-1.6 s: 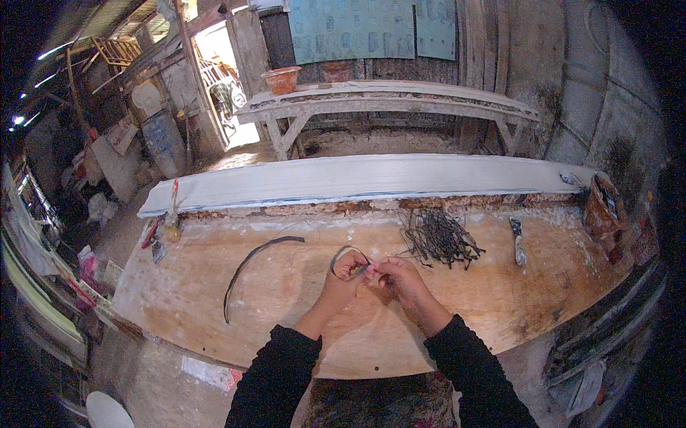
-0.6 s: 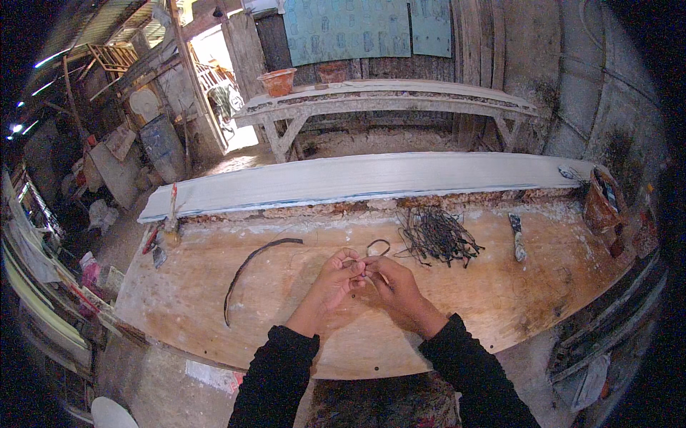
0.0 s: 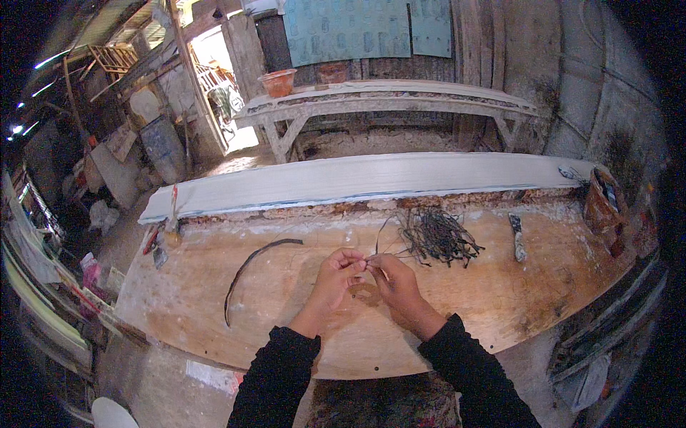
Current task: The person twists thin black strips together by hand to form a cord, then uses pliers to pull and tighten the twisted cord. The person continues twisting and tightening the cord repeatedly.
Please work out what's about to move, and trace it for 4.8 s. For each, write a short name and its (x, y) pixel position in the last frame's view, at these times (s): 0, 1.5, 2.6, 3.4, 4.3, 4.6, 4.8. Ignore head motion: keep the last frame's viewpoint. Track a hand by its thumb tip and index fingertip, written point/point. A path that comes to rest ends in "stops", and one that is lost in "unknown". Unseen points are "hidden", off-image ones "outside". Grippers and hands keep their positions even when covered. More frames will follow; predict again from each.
short thin black strip: (376, 253) (369, 264) (369, 265) (367, 267) (366, 272) (363, 265) (360, 263)

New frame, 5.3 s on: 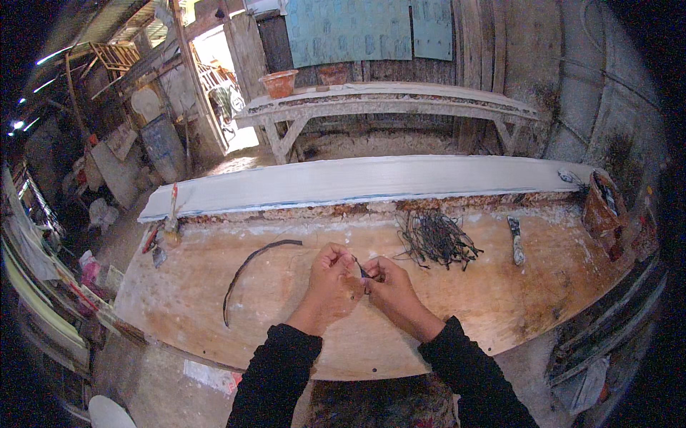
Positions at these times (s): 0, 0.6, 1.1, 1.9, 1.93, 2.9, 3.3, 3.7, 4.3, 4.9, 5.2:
short thin black strip: (362, 271) (385, 260) (354, 265) (392, 275) (392, 276) (346, 272) (372, 254) (379, 271) (339, 271) (369, 256) (386, 277)
left hand: (351, 258)/(348, 256) (378, 283)/(377, 262) (344, 258)/(345, 256) (383, 298)/(376, 297) (384, 300)/(377, 299) (334, 256)/(333, 255) (365, 276)/(361, 274) (373, 294)/(366, 290) (331, 250)/(327, 247) (360, 271)/(357, 266) (375, 304)/(374, 299)
right hand: (365, 279)/(368, 274) (383, 256)/(392, 263) (371, 275)/(367, 270) (396, 252)/(398, 241) (397, 252)/(398, 241) (357, 294)/(358, 292) (380, 263)/(385, 261) (390, 253)/(390, 247) (353, 296)/(351, 294) (378, 265)/(382, 264) (395, 251)/(394, 246)

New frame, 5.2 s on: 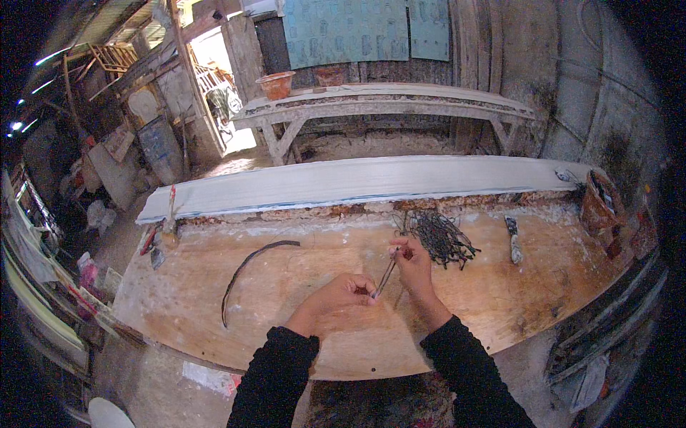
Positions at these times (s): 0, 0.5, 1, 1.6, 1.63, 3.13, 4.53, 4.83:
short thin black strip: (385, 277) (368, 254) (341, 281) (384, 278) (386, 279) (348, 271) (341, 276) (346, 277)
left hand: (374, 303)/(373, 299) (346, 260)/(343, 258) (334, 255)/(333, 251) (373, 296)/(373, 292) (375, 301)/(376, 297) (337, 258)/(337, 255) (329, 251)/(327, 252) (335, 253)/(334, 253)
right hand: (393, 250)/(392, 246) (389, 253)/(391, 250) (354, 305)/(348, 297) (390, 257)/(397, 258) (392, 256)/(398, 257) (360, 288)/(363, 287) (355, 296)/(351, 295) (358, 297)/(357, 296)

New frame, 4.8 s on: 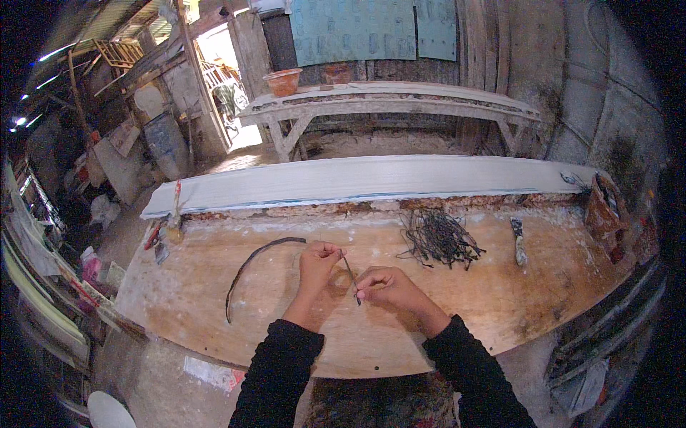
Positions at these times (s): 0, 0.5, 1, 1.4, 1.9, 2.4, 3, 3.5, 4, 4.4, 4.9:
short thin black strip: (350, 275) (379, 269) (393, 269) (355, 256) (350, 277) (376, 268) (397, 275) (349, 265) (360, 273) (395, 273) (395, 272)
left hand: (340, 251)/(338, 251) (368, 278)/(367, 275) (385, 291)/(379, 288) (340, 251)/(337, 253) (341, 253)/(339, 255) (367, 271)/(366, 270) (395, 296)/(388, 294) (337, 247)/(334, 247) (350, 256)/(349, 255) (388, 294)/(386, 293) (386, 290)/(383, 289)
right hand: (362, 295)/(361, 294) (387, 259)/(390, 258) (400, 246)/(399, 240) (377, 270)/(379, 266) (360, 301)/(357, 297) (386, 263)/(387, 260) (398, 248)/(397, 245) (369, 283)/(368, 281) (366, 287)/(368, 286) (395, 252)/(396, 251) (399, 247)/(399, 244)

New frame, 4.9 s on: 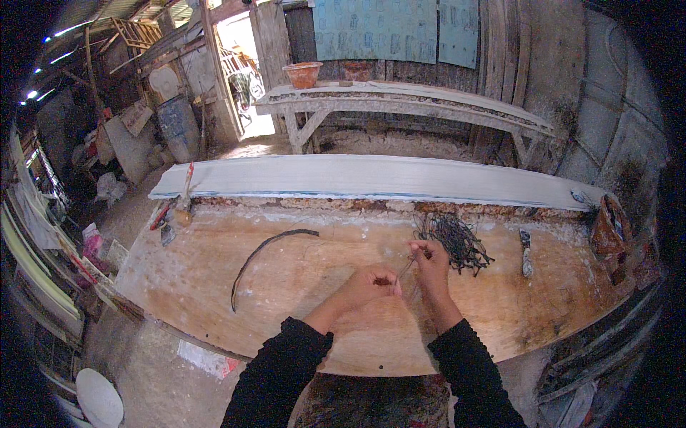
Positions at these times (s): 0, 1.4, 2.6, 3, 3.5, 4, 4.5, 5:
short thin black strip: (407, 273) (372, 272) (373, 381) (356, 423) (282, 400) (177, 339) hidden hidden
left hand: (397, 289)/(395, 288) (370, 256)/(368, 256) (388, 415)/(382, 413) (335, 420)/(329, 418) (239, 368)/(240, 371) (155, 317)/(155, 320) (159, 339)/(166, 338) (106, 357)/(109, 357)
right hand: (413, 248)/(413, 245) (373, 291)/(380, 289) (360, 350)/(362, 342) (378, 420)/(378, 415) (297, 412)/(303, 407) (188, 353)/(192, 350) (359, 283)/(355, 280) (335, 237)/(339, 228)

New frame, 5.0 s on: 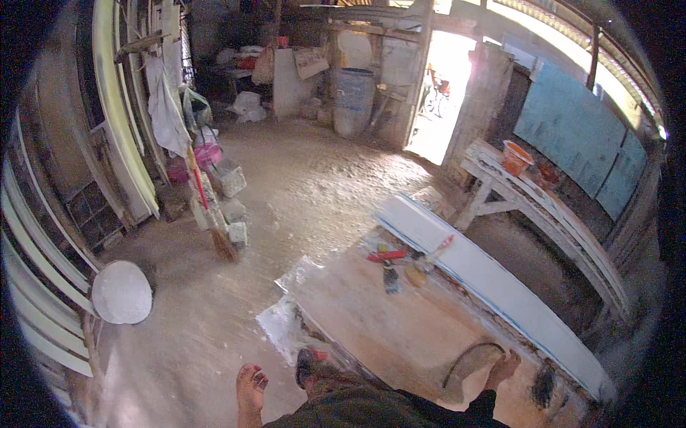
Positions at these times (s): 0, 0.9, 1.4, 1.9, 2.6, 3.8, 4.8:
long black rubber strip: hidden (211, 141) (211, 141) (212, 142) (259, 193) (272, 291) (252, 257)
left hand: (250, 368)/(251, 367) (233, 250)/(235, 253) (206, 145)/(203, 142) (207, 134)/(211, 137) (270, 202)/(280, 210) (263, 255)/(268, 257) (247, 269)/(244, 261)
right hand: (505, 354)/(510, 350) (314, 309)/(313, 304) (334, 310)/(340, 316) (333, 307)/(338, 315) (301, 259)/(301, 266) outside (278, 300)/(276, 295)

